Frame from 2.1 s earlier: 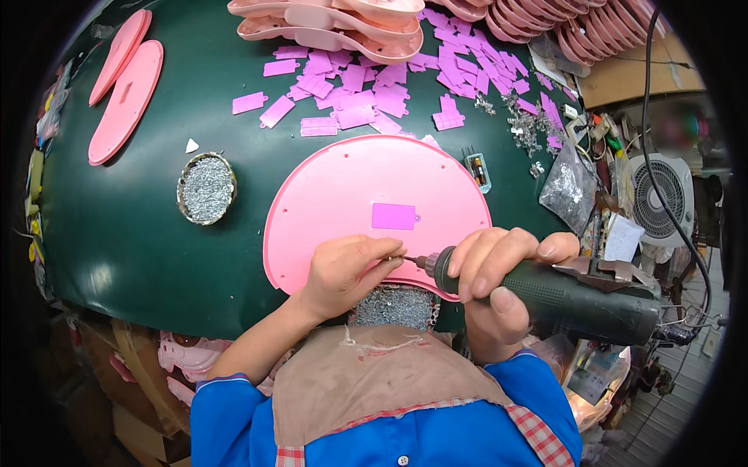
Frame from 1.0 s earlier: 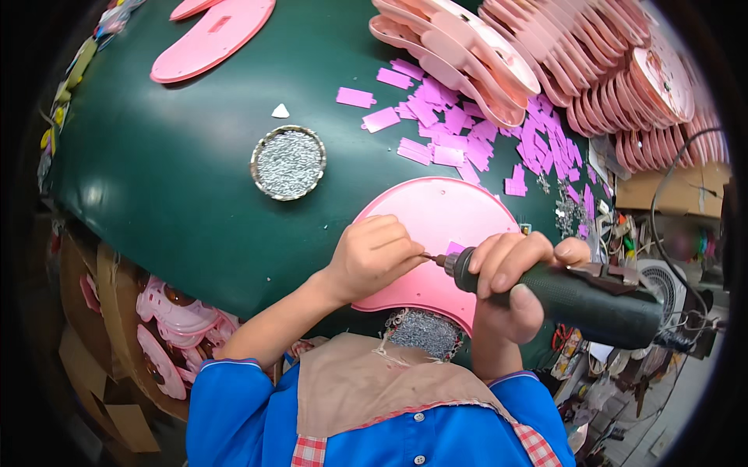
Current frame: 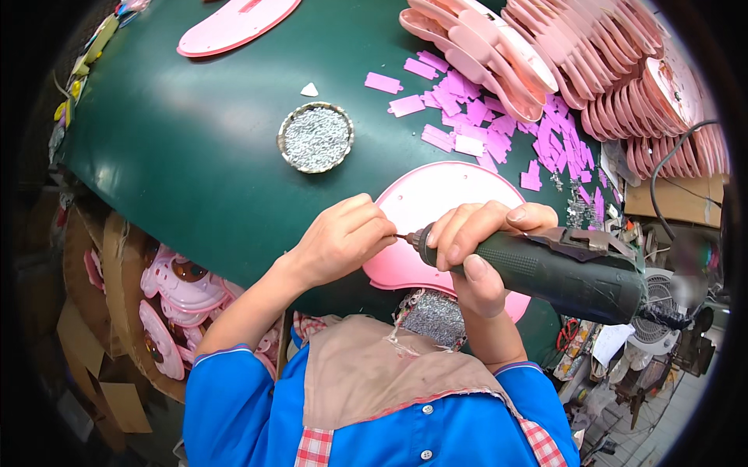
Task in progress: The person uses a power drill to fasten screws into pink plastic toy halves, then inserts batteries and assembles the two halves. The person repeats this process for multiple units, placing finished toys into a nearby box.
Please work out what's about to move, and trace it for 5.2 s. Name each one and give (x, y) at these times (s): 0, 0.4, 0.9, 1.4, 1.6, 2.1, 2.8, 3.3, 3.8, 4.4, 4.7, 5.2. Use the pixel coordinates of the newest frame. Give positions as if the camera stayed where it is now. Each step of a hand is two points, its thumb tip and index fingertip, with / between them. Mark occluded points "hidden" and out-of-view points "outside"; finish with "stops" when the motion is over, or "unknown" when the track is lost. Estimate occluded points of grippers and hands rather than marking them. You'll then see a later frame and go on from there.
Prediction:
dark green electric screwdriver: (538, 269) (513, 303) (503, 280) (550, 319) (527, 311) (573, 344) (577, 362) (575, 363) (566, 329) (588, 363) (603, 317) (597, 254)
left hand: (389, 242)/(386, 233) (380, 259)/(372, 255) (376, 273)/(368, 265) (328, 154)/(317, 136) (321, 138)/(313, 133) (432, 279)/(437, 274) (461, 295)/(475, 286) (464, 306)/(469, 302) (464, 301)/(480, 291) (481, 302)/(499, 295) (458, 320)/(469, 313) (461, 317)/(463, 312)
right hand: (457, 256)/(520, 211) (425, 291)/(482, 251) (415, 280)/(457, 237) (484, 295)/(529, 274) (465, 290)/(503, 274) (522, 327)/(571, 300) (534, 335)/(576, 321) (531, 340)/(570, 323) (523, 311)/(555, 295) (557, 340)/(593, 325) (573, 273)/(604, 267) (565, 224)/(581, 218)

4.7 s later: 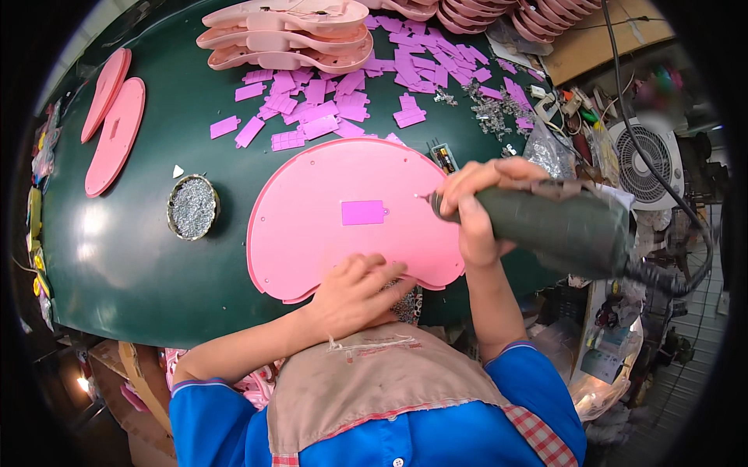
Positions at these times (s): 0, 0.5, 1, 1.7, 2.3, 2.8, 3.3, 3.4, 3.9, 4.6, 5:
dark green electric screwdriver: (538, 222) (500, 154) (559, 277) (563, 282) (553, 243) (549, 329) (555, 335) (555, 334) (539, 310) (547, 183) (547, 183)
assembled pink toy with purple battery cover: (356, 211) (356, 211) (356, 211) (356, 211) (356, 211) (356, 211) (356, 211) (356, 211) (367, 219) (174, 411) (224, 412)
left hand: (389, 298)/(395, 286) (396, 292)/(396, 286) (420, 255)/(423, 241) (406, 292)/(415, 278) (384, 315)/(386, 308) (406, 301)/(414, 293) (431, 304)/(443, 296) (434, 303)/(447, 294) (349, 181)/(325, 142) (148, 414)/(140, 403) (258, 399)/(231, 405)
right hand: (455, 192)/(500, 159) (434, 141)/(452, 122) (505, 261)/(547, 222) (503, 250)/(548, 225) (513, 222)/(545, 201) (491, 332)/(540, 287) (503, 330)/(551, 292) (504, 329)/(552, 294) (492, 285)/(526, 273) (572, 197)/(604, 195) (526, 156)/(535, 135)

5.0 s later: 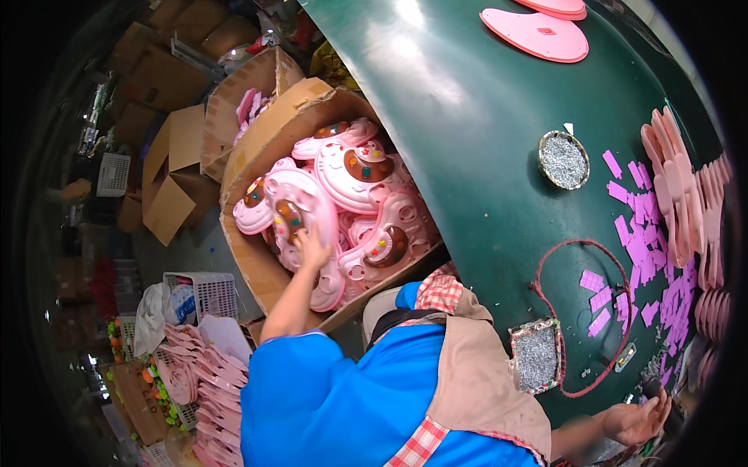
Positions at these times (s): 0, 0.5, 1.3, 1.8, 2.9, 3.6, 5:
pink crescent back panel: (535, 35) (535, 35) (538, 59) hidden (626, 252) (624, 257) (630, 244)
pale pink toy shell with wiring: (678, 181) (678, 181) (694, 219) (571, 304) (572, 333) stops
left hand: (323, 247)/(303, 219) (335, 92)/(335, 95) (546, 96)/(547, 59) (421, 56)/(467, 39) (623, 252)/(613, 250) (619, 268)/(607, 266) (628, 263)/(616, 241)
right hand: (658, 403)/(669, 400) (668, 288)/(683, 285) (664, 281)/(675, 275) (556, 373)/(567, 364) (619, 295)/(607, 297) (602, 297)/(603, 299) (615, 292)/(612, 285)

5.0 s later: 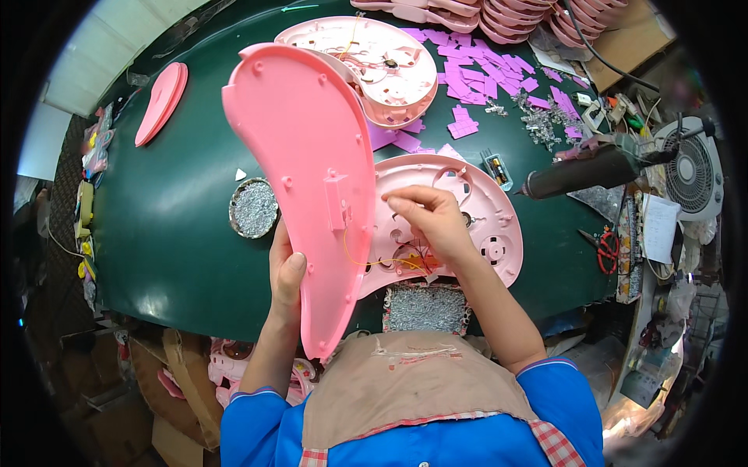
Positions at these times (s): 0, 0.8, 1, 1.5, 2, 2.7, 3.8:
dark green electric screwdriver: (582, 173) (582, 173) (582, 173) (582, 173) (623, 201) (633, 177) (633, 177)
pink crescent back panel: (321, 193) (321, 191) (323, 190) (325, 212) (374, 215) (311, 204) (367, 192)
left hand: (299, 249)/(320, 203) (295, 244)/(319, 194) (306, 243)/(322, 190) (277, 205)/(317, 184) (338, 241)/(328, 213) (280, 222)/(307, 211) (368, 214)/(386, 195)
right hand: (390, 203)/(384, 201) (377, 228)/(377, 220) (376, 225)/(375, 220) (359, 264)/(362, 205) (576, 194)/(595, 188) (500, 112)/(507, 115) (469, 186)/(487, 151)

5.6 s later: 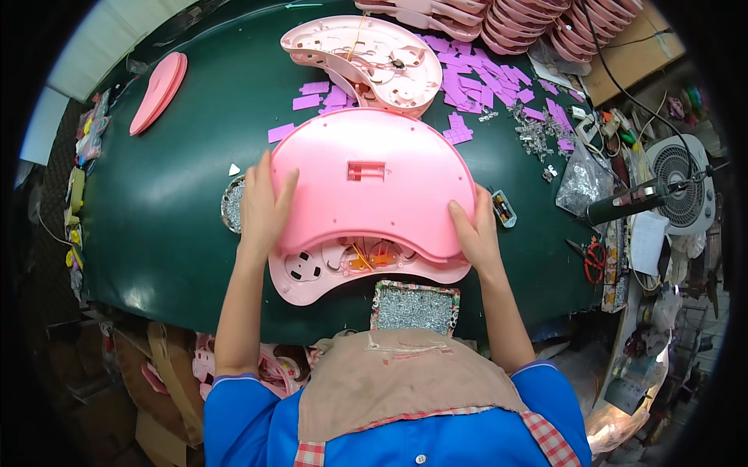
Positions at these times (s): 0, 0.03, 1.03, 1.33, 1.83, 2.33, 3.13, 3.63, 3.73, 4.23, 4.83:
pink crescent back panel: (370, 181) (373, 184) (397, 221) stops
purple battery cover: (458, 135) (458, 135) (458, 135) (461, 144) (406, 223) stops
left hand: (290, 179)/(258, 154) (293, 185)/(259, 158) (368, 164)/(355, 158) (382, 245)/(355, 188) (387, 254)/(357, 195) (392, 258)/(389, 201) (411, 298)/(407, 289) (428, 305)/(420, 300) (429, 305)/(420, 300) (434, 312)/(423, 306) (439, 298)/(428, 293)
right hand: (455, 205)/(466, 186) (458, 207)/(469, 188) (474, 146)/(470, 135) (471, 156)/(475, 151) (427, 209)/(427, 208) (421, 211)/(423, 210) (501, 224)/(548, 199) (590, 203)/(601, 172) (584, 224)/(596, 181) (509, 301)/(524, 257) (477, 315)/(496, 273)

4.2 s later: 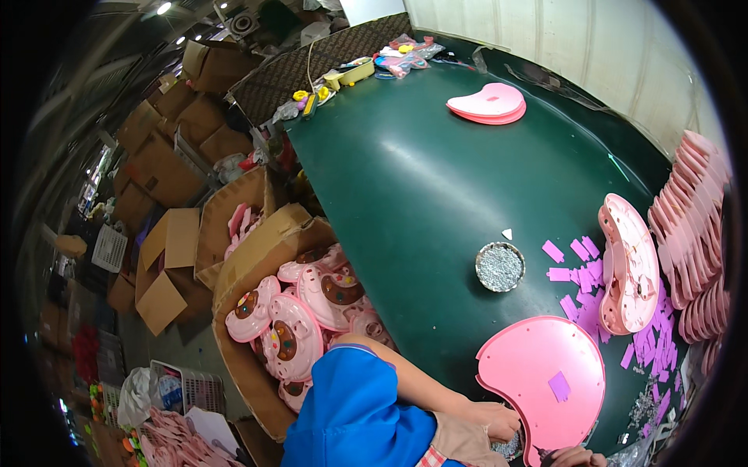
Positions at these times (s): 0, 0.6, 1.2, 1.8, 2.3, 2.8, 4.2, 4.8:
dark green electric screwdriver: hidden hidden outside (619, 425) (629, 419) (604, 420) (601, 354) (594, 334)
left hand: (493, 445)/(493, 437) (513, 442)/(513, 433) (506, 432)/(511, 428) (515, 429)/(516, 426) (532, 402)/(542, 395) (523, 400)/(538, 394) (511, 343)/(506, 335) (513, 351)/(516, 342)
right hand: outside/(597, 455) (558, 462)/(586, 450) (558, 451)/(597, 447) (587, 402)/(612, 404) (583, 436)/(619, 427) (573, 428)/(612, 421) (557, 337)/(590, 325) (563, 344)/(599, 324)

